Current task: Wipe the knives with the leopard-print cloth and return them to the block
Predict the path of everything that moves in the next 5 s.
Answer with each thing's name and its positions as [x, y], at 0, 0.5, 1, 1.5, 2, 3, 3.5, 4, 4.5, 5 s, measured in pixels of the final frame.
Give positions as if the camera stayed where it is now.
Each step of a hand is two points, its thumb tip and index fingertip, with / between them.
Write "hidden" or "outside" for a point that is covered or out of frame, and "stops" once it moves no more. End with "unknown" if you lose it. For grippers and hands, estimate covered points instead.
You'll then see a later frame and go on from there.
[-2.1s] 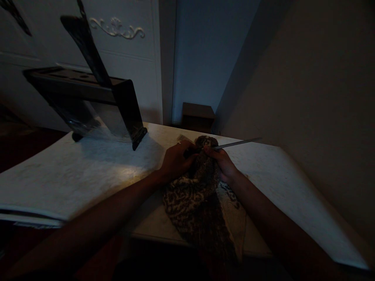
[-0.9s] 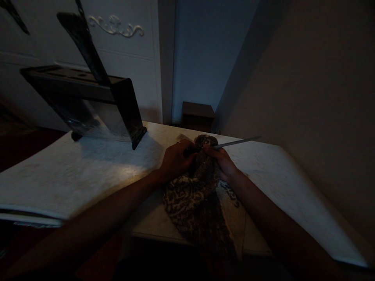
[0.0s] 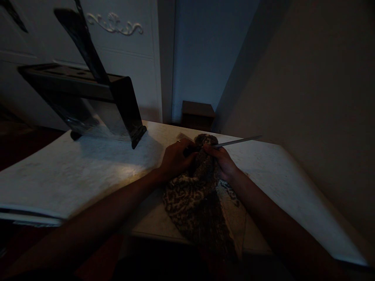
honing steel with black handle: [224, 144] [224, 144] [223, 144] [224, 144] [225, 146] [212, 143] [209, 138] [207, 137] [226, 134] [231, 145]
leopard-print cloth: [198, 197] [198, 197] [198, 197] [199, 198] [198, 198] [201, 190] [210, 181] [218, 176] [210, 178] [203, 186]
left hand: [196, 153]/[195, 148] [196, 153]/[195, 148] [197, 153]/[195, 148] [197, 152]/[197, 148] [197, 150]/[196, 147] [182, 140]/[186, 138] [184, 137]/[182, 136] [181, 136]/[181, 135] [188, 139]/[189, 141] [192, 145]/[194, 147]
right hand: [203, 146]/[201, 148] [203, 146]/[201, 147] [203, 146]/[201, 148] [204, 145]/[201, 147] [205, 145]/[201, 146] [214, 139]/[210, 142] [230, 132]/[223, 136] [242, 132]/[232, 135] [230, 133]/[221, 136] [219, 138]/[207, 141]

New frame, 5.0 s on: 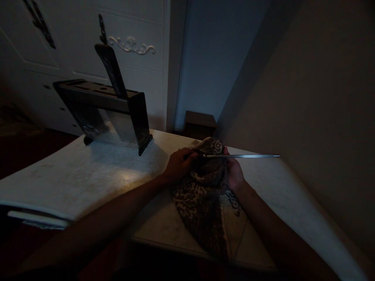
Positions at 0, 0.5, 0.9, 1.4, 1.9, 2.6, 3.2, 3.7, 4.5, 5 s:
honing steel with black handle: [233, 156] [237, 158] [237, 162] [231, 153] [228, 153] [227, 155] stops
right hand: [221, 149]/[210, 152] [210, 161]/[207, 154] [208, 160]/[205, 154] [208, 159]/[205, 156] stops

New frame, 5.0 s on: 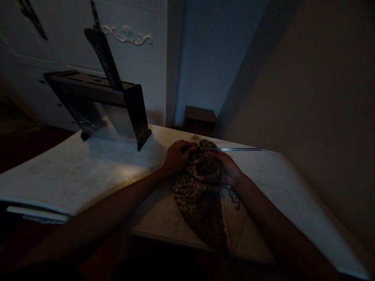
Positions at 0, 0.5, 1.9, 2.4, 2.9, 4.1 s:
honing steel with black handle: [226, 149] [225, 149] [225, 150] [225, 149] [225, 149] [218, 144]
right hand: [207, 154]/[204, 151] [207, 154]/[204, 152] [207, 154]/[204, 152] [207, 153]/[205, 152] [209, 153]/[207, 149] [224, 147]/[222, 145]

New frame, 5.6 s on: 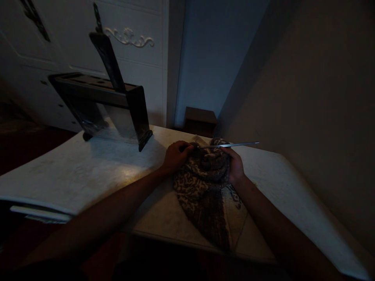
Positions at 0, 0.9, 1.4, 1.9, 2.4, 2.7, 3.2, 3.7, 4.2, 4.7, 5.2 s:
honing steel with black handle: [220, 145] [220, 146] [220, 146] [219, 146] [218, 146] [215, 145] [213, 144] [211, 140] [223, 146] [229, 150] [224, 152]
leopard-print cloth: [207, 190] [207, 190] [207, 190] [207, 190] [207, 190] [207, 190] [209, 188] [216, 182] [213, 183] [210, 189] [211, 188]
left hand: [192, 147]/[192, 148] [193, 147]/[192, 148] [192, 147]/[192, 148] [192, 147]/[192, 148] [192, 147]/[191, 147] [188, 148]/[189, 145] [186, 146]/[187, 144] [185, 141]/[186, 144] [194, 146]/[192, 155] [199, 150]/[194, 159] [198, 151]/[196, 154]
right hand: [220, 149]/[215, 148] [219, 149]/[215, 149] [219, 149]/[215, 149] [219, 149]/[214, 148] [220, 148]/[215, 148] [223, 147]/[219, 147] [229, 147]/[224, 144] [247, 143]/[244, 140] [237, 146]/[234, 143] [226, 147]/[220, 143] [230, 145]/[233, 141]

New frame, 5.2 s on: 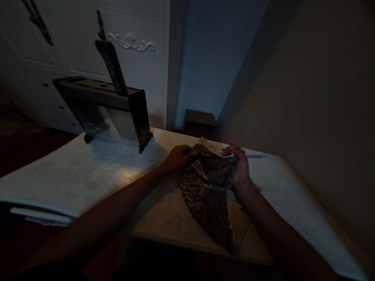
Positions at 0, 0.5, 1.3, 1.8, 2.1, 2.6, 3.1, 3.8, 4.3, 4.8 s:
honing steel with black handle: [224, 155] [214, 151] [209, 137] [226, 127] [234, 127] [248, 130] [248, 132] [230, 122] [256, 121] [262, 124]
leopard-print cloth: [210, 190] [217, 187] [220, 183] [211, 190] [207, 195] [210, 199] [209, 199] [208, 198] [208, 198] [209, 201]
left hand: [198, 153]/[196, 156] [189, 151]/[189, 147] [183, 143]/[183, 144] [201, 148]/[197, 154] [202, 153]/[199, 151] [205, 158]/[198, 157] [205, 155]/[207, 151] [201, 156]/[199, 153] [206, 161]/[203, 159] [209, 163]/[202, 164]
right hand: [229, 147]/[232, 144] [246, 142]/[245, 148] [241, 141]/[237, 140] [225, 143]/[210, 145] [216, 170]/[206, 149] [199, 170]/[201, 157] [204, 156]/[204, 152] [215, 148]/[215, 153] [214, 153]/[215, 151] [213, 153]/[214, 151]

